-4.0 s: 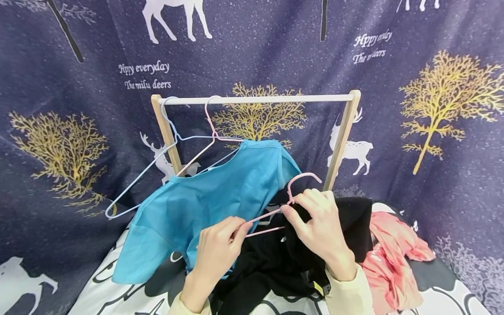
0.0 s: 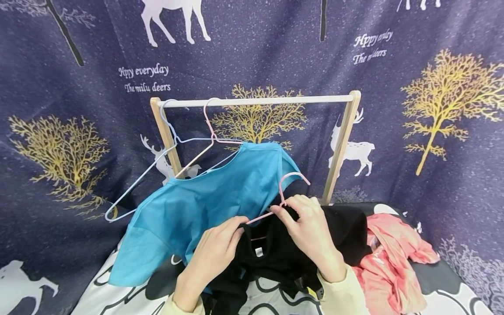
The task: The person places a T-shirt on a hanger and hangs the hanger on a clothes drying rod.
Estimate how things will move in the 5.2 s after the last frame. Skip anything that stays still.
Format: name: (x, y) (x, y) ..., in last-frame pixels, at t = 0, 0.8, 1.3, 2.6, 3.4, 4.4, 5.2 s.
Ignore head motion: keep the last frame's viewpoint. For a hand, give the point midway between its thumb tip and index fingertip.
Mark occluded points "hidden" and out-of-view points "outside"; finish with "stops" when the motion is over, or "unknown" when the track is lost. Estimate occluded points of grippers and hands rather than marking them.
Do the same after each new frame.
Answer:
pink wire hanger: (282, 206) (261, 209) (252, 201) (261, 189) (262, 192) (289, 181) (250, 176)
black T-shirt: (282, 254) (280, 255) (269, 249) (260, 245) (260, 244) (279, 241) (259, 238)
left hand: (244, 227) (241, 224) (224, 216) (203, 228) (203, 228) (226, 222) (184, 217)
right hand: (275, 211) (274, 213) (289, 208) (306, 199) (308, 198) (335, 194) (344, 198)

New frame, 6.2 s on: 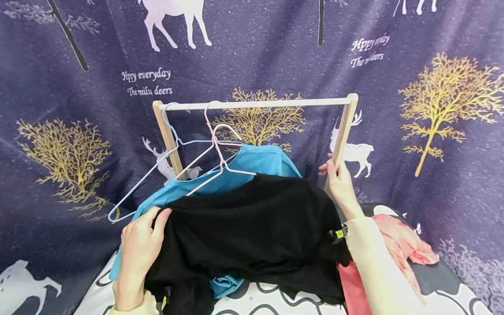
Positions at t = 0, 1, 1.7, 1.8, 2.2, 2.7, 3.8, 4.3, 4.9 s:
pink wire hanger: (224, 165) (216, 129) (236, 115) (238, 116) (242, 127) (245, 138) stops
black T-shirt: (244, 227) (239, 206) (245, 200) (247, 202) (249, 207) (254, 216) (249, 220) stops
left hand: (163, 216) (157, 187) (178, 169) (180, 170) (189, 178) (192, 188) (194, 178) (146, 160) (140, 183)

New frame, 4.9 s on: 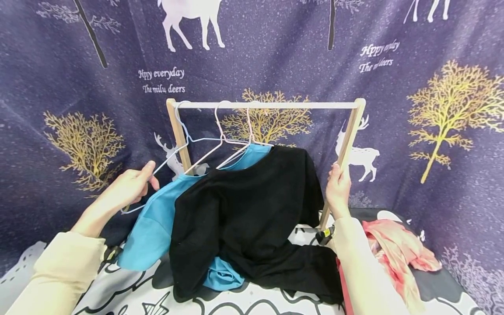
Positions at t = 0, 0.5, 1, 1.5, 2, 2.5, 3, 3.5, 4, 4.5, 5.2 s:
light blue wire hanger: (188, 139) (181, 132) (157, 132) (124, 149) (102, 167) (97, 171) (88, 173) (87, 170) (92, 170) (100, 172) (163, 171)
coral pink T-shirt: (396, 255) (396, 255) (396, 255) (396, 255) (396, 255) (396, 255) (396, 255) (378, 276) (379, 273) (384, 263) (379, 249)
left hand: (151, 176) (134, 175) (121, 185) (107, 212) (90, 231) (86, 235) (79, 237) (78, 236) (77, 234) (83, 234) (127, 227)
right hand: (334, 166) (334, 166) (333, 167) (334, 166) (334, 167) (333, 168) (343, 196) (360, 226) (374, 224) (386, 198) (383, 166)

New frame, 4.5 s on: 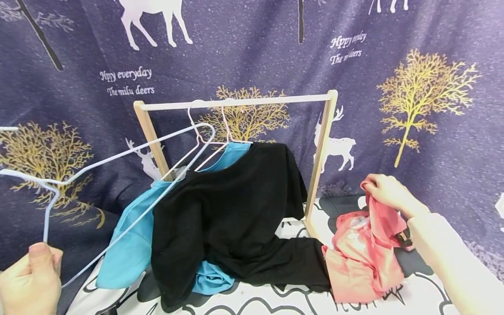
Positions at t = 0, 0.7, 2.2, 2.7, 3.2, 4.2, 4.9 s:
light blue wire hanger: (56, 186) (132, 178) (199, 170) (241, 185) (238, 186) (244, 194) (268, 200)
coral pink T-shirt: (366, 249) (360, 238) (317, 230) (306, 241) (311, 245) (314, 247) (303, 246)
left hand: (43, 258) (97, 244) (159, 232) (193, 234) (189, 230) (193, 235) (215, 238)
right hand: (364, 186) (359, 156) (313, 140) (304, 175) (312, 194) (316, 202) (286, 207)

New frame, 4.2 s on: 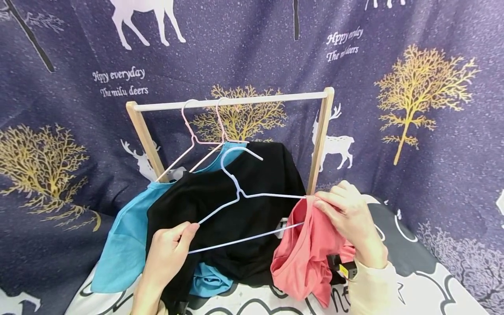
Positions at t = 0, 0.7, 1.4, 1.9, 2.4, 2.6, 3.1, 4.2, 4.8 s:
light blue wire hanger: (239, 194) (264, 201) (273, 207) (284, 206) (309, 191) (319, 188) (342, 185) (302, 198) (307, 197)
coral pink T-shirt: (309, 249) (297, 249) (293, 255) (293, 259) (300, 249) (304, 246) (309, 242) (290, 246) (289, 245)
left hand: (188, 237) (211, 240) (222, 242) (236, 241) (278, 260) (285, 266) (254, 253) (244, 233) (264, 218)
right hand: (313, 202) (282, 208) (276, 211) (281, 213) (301, 198) (312, 196) (337, 192) (299, 205) (300, 206)

